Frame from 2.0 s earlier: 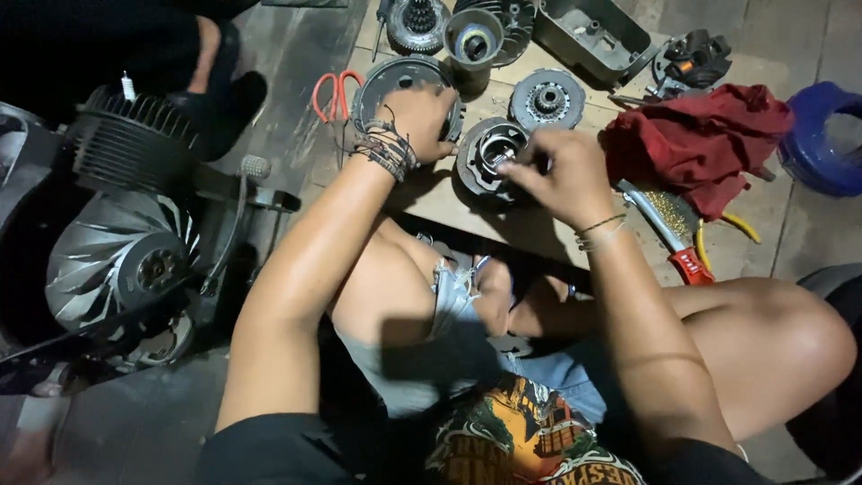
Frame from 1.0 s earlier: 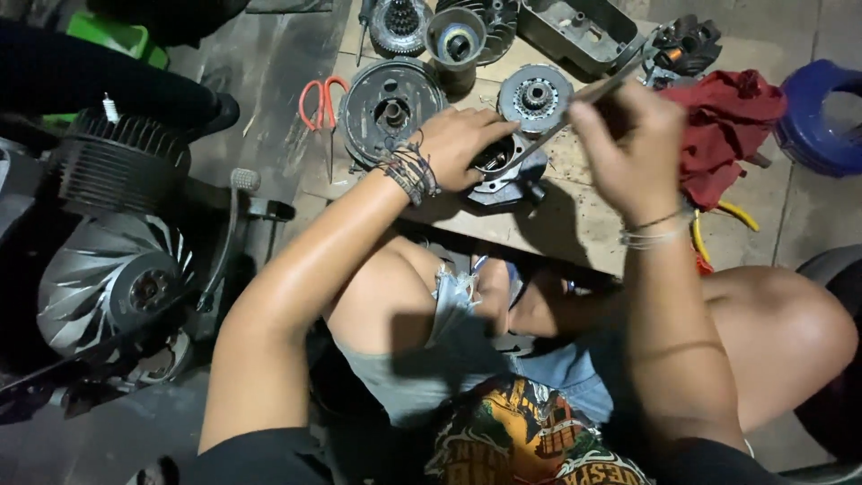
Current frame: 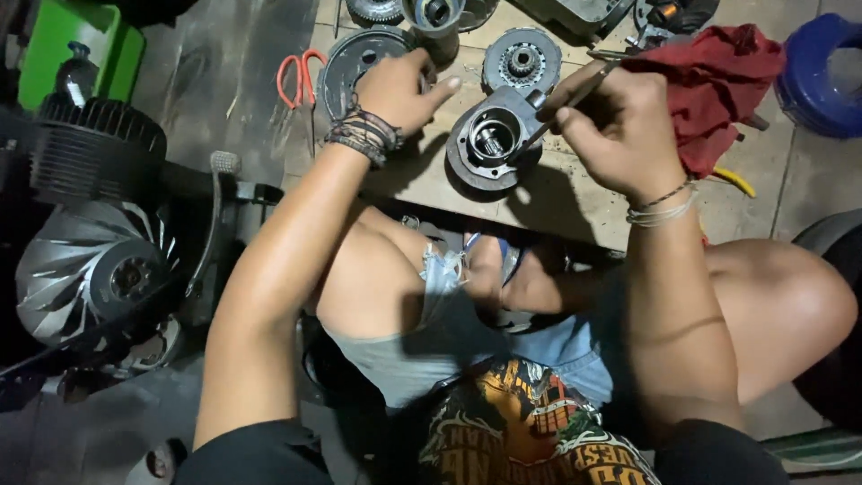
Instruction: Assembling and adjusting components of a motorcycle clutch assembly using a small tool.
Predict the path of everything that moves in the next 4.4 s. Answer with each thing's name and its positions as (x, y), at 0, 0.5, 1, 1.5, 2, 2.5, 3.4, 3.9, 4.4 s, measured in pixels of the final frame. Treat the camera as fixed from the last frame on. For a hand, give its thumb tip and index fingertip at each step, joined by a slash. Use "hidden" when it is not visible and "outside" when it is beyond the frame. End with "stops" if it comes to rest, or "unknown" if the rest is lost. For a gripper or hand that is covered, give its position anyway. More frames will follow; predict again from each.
dark flat metal file: (563, 108) (533, 120) (498, 156) (506, 145) (506, 136) (519, 94) (451, 126) (459, 120) (527, 38)
left hand: (463, 78)/(436, 75) (429, 71)/(403, 97) (426, 93)/(403, 93) (423, 103)/(394, 94) (419, 104)/(394, 100) (412, 104)/(394, 90) (407, 104)/(383, 96) (407, 105)/(382, 95) (429, 104)/(411, 87)
right hand: (567, 111)/(547, 107) (530, 130)/(520, 128) (501, 175)/(476, 134) (480, 167)/(516, 158) (485, 163)/(504, 131) (524, 80)/(520, 84) (433, 121)/(464, 118) (443, 93)/(458, 89) (573, 6)/outside

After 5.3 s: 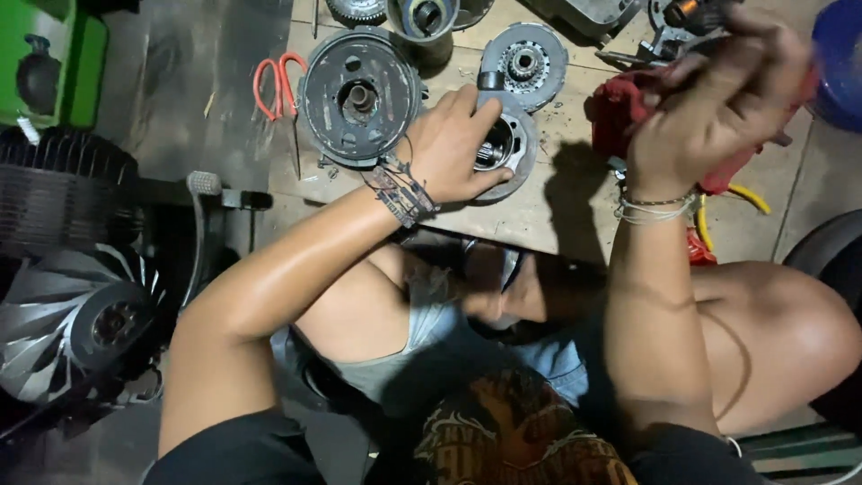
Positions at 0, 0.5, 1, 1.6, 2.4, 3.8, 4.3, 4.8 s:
long thin silver rod: hidden (570, 74) (587, 94) (607, 116) (575, 135) (646, 135) stops
left hand: (510, 171)/(490, 115) (493, 187)/(484, 111) (496, 186)/(482, 113) (511, 175)/(483, 154) (510, 143)/(488, 157) (486, 183)/(480, 109) stops
right hand: (755, 48)/(750, 26) (572, 74)/(564, 64) (610, 65)/(602, 75) (726, 32)/(699, 33) (572, 94)/(581, 56) (546, 152)/(548, 136) stops

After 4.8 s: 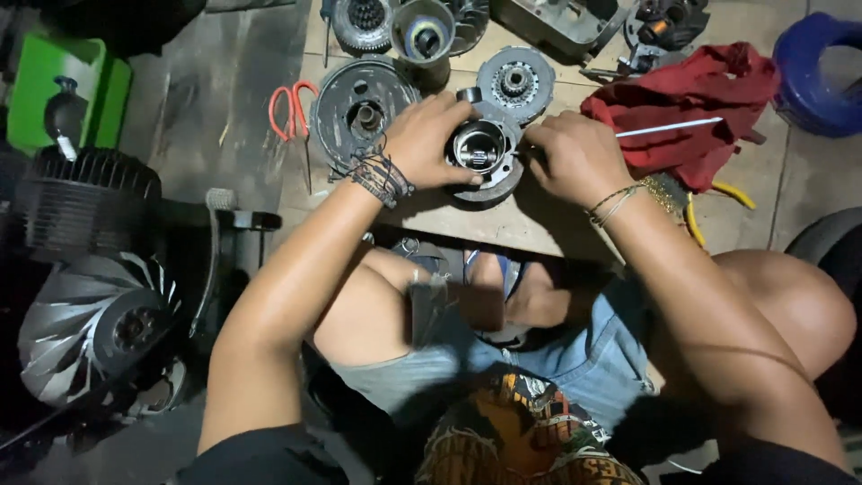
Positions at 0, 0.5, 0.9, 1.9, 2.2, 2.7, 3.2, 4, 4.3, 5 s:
long thin silver rod: (620, 135) (600, 154) (595, 160) (597, 158) (597, 156) (598, 156) (599, 156) (598, 166) (602, 163) (604, 162)
right hand: (533, 159)/(537, 146) (531, 160)/(532, 150) (533, 157)/(529, 151) (533, 160)/(529, 153) (533, 163)/(530, 154) (532, 159)/(530, 152) (536, 155)/(534, 146) (525, 170)/(520, 159) (528, 171)/(527, 154) (530, 162)/(528, 149)

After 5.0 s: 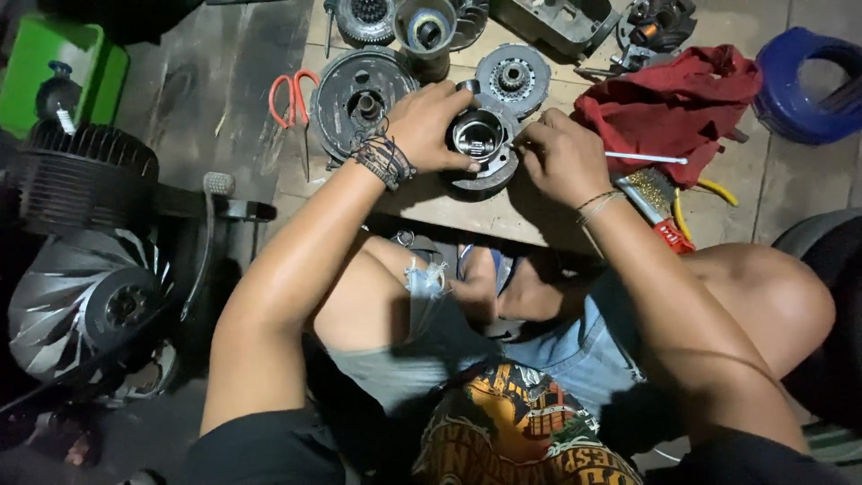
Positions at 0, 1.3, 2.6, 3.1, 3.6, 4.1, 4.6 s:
long thin silver rod: (598, 152) (605, 149) (603, 151) (601, 151) (602, 147) (610, 146) (610, 138)

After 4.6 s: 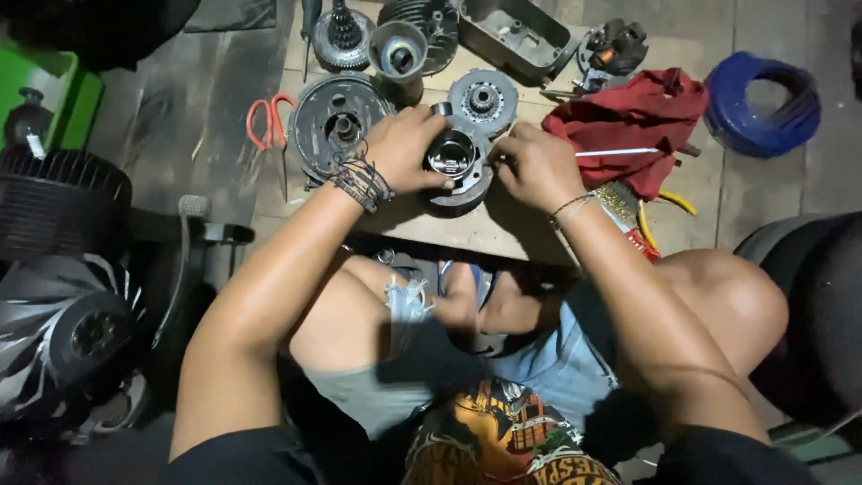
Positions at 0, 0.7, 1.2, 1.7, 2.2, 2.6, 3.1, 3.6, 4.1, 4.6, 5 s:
long thin silver rod: (574, 155) (572, 156) (566, 160) (555, 167) (559, 167) (560, 167) (564, 166) (560, 163) (569, 159) (563, 165) (566, 167)
left hand: (453, 188)/(441, 135) (451, 186)/(441, 133) (452, 189)/(445, 127) (450, 189)/(445, 126) (453, 190)/(447, 126) (452, 190)/(446, 127) (450, 188)/(447, 124) (452, 188)/(441, 133) (468, 189)/(443, 131) (469, 186)/(442, 141) (474, 182)/(436, 136)
right hand: (501, 168)/(501, 158) (502, 176)/(503, 161) (498, 173)/(495, 155) (503, 165)/(493, 158) (502, 170)/(496, 164) (504, 170)/(493, 161) (503, 172)/(497, 165) (499, 170)/(496, 163) (506, 147)/(501, 140) (505, 149)/(501, 139) (500, 153)/(500, 143)

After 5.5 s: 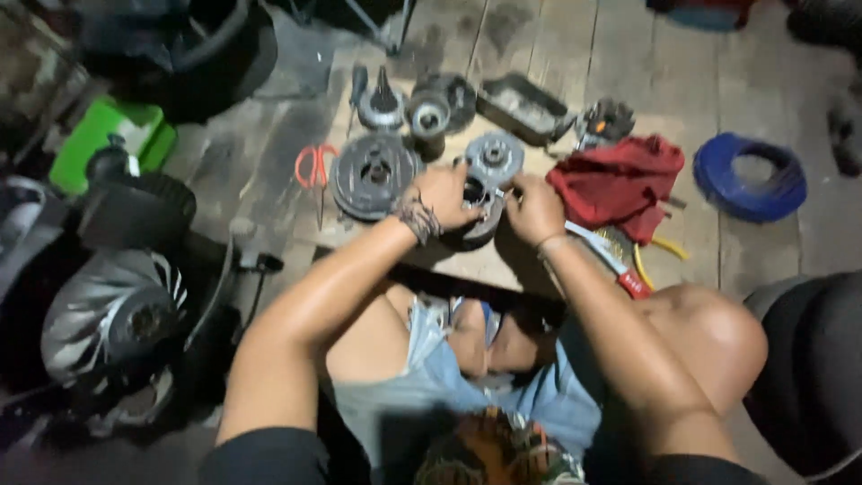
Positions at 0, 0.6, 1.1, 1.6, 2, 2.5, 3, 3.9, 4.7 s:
long thin silver rod: (560, 220) (575, 233) (587, 215) (576, 222) (579, 213) (570, 215) (577, 209) (573, 208) (565, 214)
left hand: (483, 211)/(460, 180) (479, 227)/(472, 179) (477, 224)/(473, 183) (477, 224)/(470, 178) (478, 228)/(462, 183) (476, 227)/(463, 183) (480, 224)/(462, 181) (472, 219)/(457, 176) (465, 219)/(456, 169)
right hand: (508, 197)/(506, 189) (515, 215)/(513, 211) (521, 211)/(521, 204) (512, 213)/(510, 208) (515, 204)/(518, 195) (505, 212)/(505, 201) (509, 203)/(511, 191) (507, 201)/(510, 193) (496, 209)/(503, 202)

